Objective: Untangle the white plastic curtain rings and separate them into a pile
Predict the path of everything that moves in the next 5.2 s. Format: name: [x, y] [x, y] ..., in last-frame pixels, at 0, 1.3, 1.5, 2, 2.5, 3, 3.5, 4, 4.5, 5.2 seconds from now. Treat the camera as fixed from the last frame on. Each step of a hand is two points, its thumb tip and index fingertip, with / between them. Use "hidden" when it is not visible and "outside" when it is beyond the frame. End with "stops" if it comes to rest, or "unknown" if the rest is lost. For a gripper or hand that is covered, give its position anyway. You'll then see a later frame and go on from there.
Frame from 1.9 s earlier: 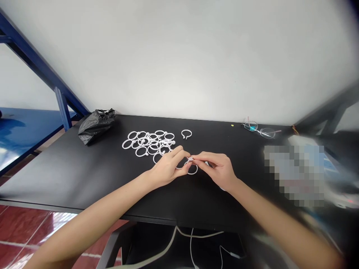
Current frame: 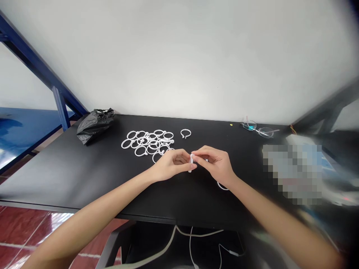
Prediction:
white plastic curtain ring: [191, 163] [173, 152] [176, 146] [175, 146] [175, 146] [175, 146] [175, 146] [175, 146] [175, 146] hidden
white plastic curtain ring: hidden [211, 162] [211, 161] [201, 168] [195, 160] [189, 154] [189, 158] [190, 159] [190, 160] [179, 149]
white plastic curtain ring: hidden [214, 167] [214, 167] [203, 172] [198, 167] [196, 158] [199, 160] stops
white plastic curtain ring: [224, 183] [224, 183] [224, 183] [212, 177] stops
left hand: [196, 167]/[193, 164] [174, 148]/[176, 140] [179, 149]/[181, 145] [203, 173]/[204, 160] [199, 165]/[198, 157] [194, 159]/[190, 154] [192, 164]/[193, 155] [194, 163]/[196, 156] [194, 165]/[196, 158] [180, 152]/[183, 141]
right hand: [194, 158]/[192, 156] [201, 157]/[201, 155] [202, 152]/[202, 151] [197, 155]/[199, 154] [196, 155]/[196, 149] [197, 156]/[197, 158] [203, 151]/[198, 147] [197, 158]/[192, 157] [196, 160]/[192, 160] [199, 166]/[192, 155]

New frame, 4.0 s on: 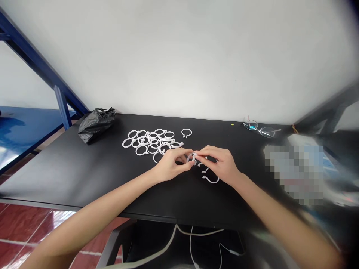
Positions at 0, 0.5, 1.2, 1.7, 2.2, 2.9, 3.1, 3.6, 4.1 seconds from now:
white plastic curtain ring: [191, 158] [191, 159] [180, 148] [178, 149] [177, 146] [177, 146] [177, 146] hidden hidden
white plastic curtain ring: [200, 159] [200, 159] [201, 156] [204, 151] [193, 158] [191, 158] [192, 157] [185, 156] [184, 159]
white plastic curtain ring: [209, 161] [209, 161] [209, 161] [209, 161] hidden hidden hidden [208, 159] [198, 158]
left hand: [194, 162]/[197, 155] [195, 164]/[197, 157] [181, 151]/[184, 141] [181, 151]/[182, 144] [197, 167]/[196, 150] [196, 162]/[199, 156] [195, 161]/[198, 153] [188, 161]/[189, 150] [197, 168]/[197, 150]
right hand: [198, 157]/[193, 156] [197, 159]/[193, 159] [200, 166]/[193, 154] [201, 153]/[198, 144] [197, 159]/[193, 155] [198, 157]/[191, 155] [197, 156]/[193, 150] [208, 154]/[203, 152] [197, 153]/[196, 154]

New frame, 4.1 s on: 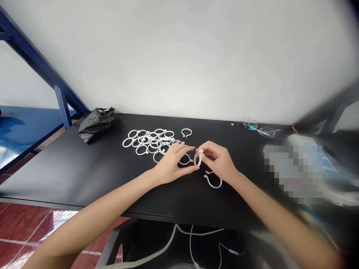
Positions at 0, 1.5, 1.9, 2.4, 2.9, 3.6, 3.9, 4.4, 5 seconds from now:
white plastic curtain ring: [199, 158] [190, 152] [184, 151] [187, 152] hidden hidden hidden hidden hidden
white plastic curtain ring: [214, 179] [214, 179] [214, 179] [203, 161] [189, 156] [189, 155] stops
left hand: [197, 168]/[197, 150] [191, 157]/[195, 148] [187, 155]/[187, 145] [192, 159]/[192, 147] [193, 160]/[195, 150] [193, 160]/[196, 152] [191, 159]/[196, 148] [192, 159]/[195, 148] [191, 159]/[190, 150]
right hand: [198, 153]/[196, 154] [200, 155]/[198, 153] [207, 179]/[205, 169] [199, 155]/[198, 152] [198, 156]/[196, 153] [198, 156]/[195, 155] [197, 157]/[194, 155] [198, 154]/[197, 153] [197, 153]/[196, 153]

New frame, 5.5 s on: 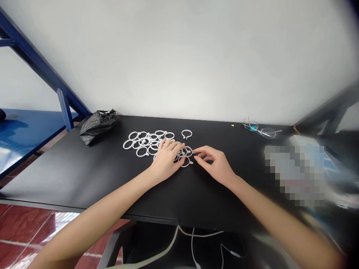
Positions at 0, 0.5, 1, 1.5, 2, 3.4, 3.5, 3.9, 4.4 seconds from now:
pile of white curtain rings: [152, 145] [152, 145] [152, 145] [159, 145] [167, 147] [201, 146] stops
stacked bunch of white curtain rings: hidden hidden hidden hidden hidden hidden [182, 149] [177, 148] [181, 156]
left hand: [184, 156]/[185, 150] [186, 158]/[186, 152] [146, 128]/[138, 123] [158, 136]/[157, 126] [172, 140]/[176, 136] [177, 150]/[185, 147] [178, 149]/[181, 149] [177, 145]/[182, 148] [180, 149]/[185, 151]
right hand: [196, 157]/[193, 153] [196, 157]/[192, 154] [183, 167]/[188, 142] [162, 161]/[171, 132] [169, 155]/[172, 138] [210, 151]/[209, 143] stops

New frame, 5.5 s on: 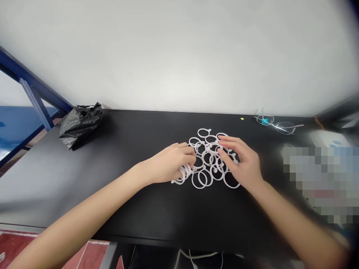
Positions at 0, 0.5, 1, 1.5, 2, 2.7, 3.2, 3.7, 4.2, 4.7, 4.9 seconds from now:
stacked bunch of white curtain rings: [183, 172] [183, 163] [181, 162] [185, 159] [183, 168] [179, 169] [180, 176] [183, 175] [185, 174] [192, 176] [194, 184]
left hand: [181, 165]/[188, 171] [176, 158]/[190, 160] [182, 153]/[192, 155] [182, 152]/[192, 155] [192, 163]/[203, 150] [200, 163]/[206, 161] [202, 172]/[211, 156] [201, 166]/[207, 153] [204, 173]/[209, 156] [194, 176]/[205, 165] [193, 188]/[203, 175]
right hand: [220, 150]/[218, 146] [221, 150]/[218, 146] [222, 150]/[219, 147] [222, 149]/[220, 146] [192, 196]/[187, 147] [183, 184]/[185, 166] [188, 182]/[184, 183] [177, 196]/[182, 183] [177, 207]/[179, 185] [184, 196]/[185, 194] [181, 195]/[181, 206]

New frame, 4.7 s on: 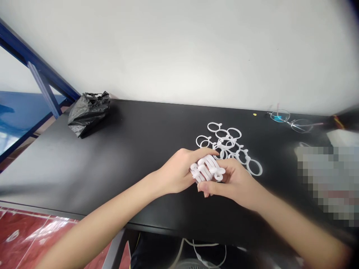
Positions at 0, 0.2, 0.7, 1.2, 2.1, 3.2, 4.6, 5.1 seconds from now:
stacked bunch of white curtain rings: [206, 170] [207, 178] [205, 175] [205, 177] [205, 173] [205, 175] [212, 163] [222, 176]
left hand: [208, 170]/[219, 159] [205, 182]/[216, 170] [205, 176]/[209, 172] [206, 173]/[205, 170] [208, 169]/[211, 160] [208, 178]/[206, 172] [201, 160]/[192, 165] [204, 163]/[191, 177]
right hand: [199, 189]/[200, 188] [197, 189]/[195, 199] [202, 178]/[189, 191] [199, 185]/[191, 193] [207, 172]/[200, 197] [198, 188]/[195, 199] [206, 172]/[203, 180] [203, 189]/[208, 201]

